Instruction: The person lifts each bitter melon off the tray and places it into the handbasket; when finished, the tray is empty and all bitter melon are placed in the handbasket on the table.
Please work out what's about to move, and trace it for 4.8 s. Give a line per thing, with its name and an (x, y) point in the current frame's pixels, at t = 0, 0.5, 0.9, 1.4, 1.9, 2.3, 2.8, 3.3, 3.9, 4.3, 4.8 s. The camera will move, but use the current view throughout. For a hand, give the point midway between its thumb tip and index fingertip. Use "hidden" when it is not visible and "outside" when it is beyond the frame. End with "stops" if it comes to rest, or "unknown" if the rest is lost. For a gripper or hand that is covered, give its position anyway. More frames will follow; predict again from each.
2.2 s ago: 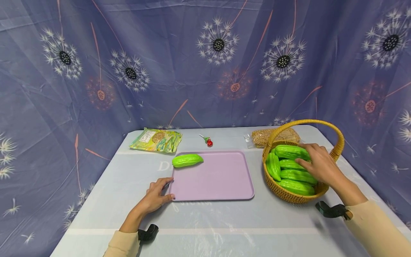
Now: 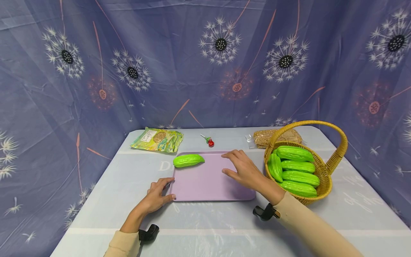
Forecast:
green bitter melon: (189, 161) (189, 161) (189, 161) (189, 161) (189, 161) (189, 161) (188, 160) (189, 161) (190, 163) (195, 162) (203, 163)
right hand: (223, 164) (211, 163) (205, 163) (200, 163) (195, 162) (193, 160) (191, 160) (192, 161) (193, 162) (199, 162) (207, 162)

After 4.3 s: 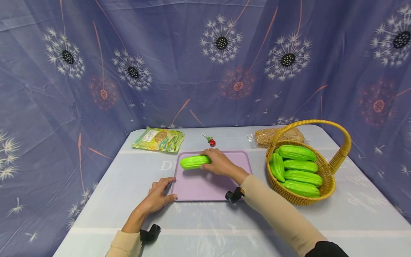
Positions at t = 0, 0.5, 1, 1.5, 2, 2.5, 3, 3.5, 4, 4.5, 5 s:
green bitter melon: (196, 162) (204, 163) (216, 163) (234, 164) (258, 163) (287, 164) (300, 166) stops
right hand: (200, 162) (209, 162) (221, 163) (241, 164) (267, 164) (296, 166) (309, 167) stops

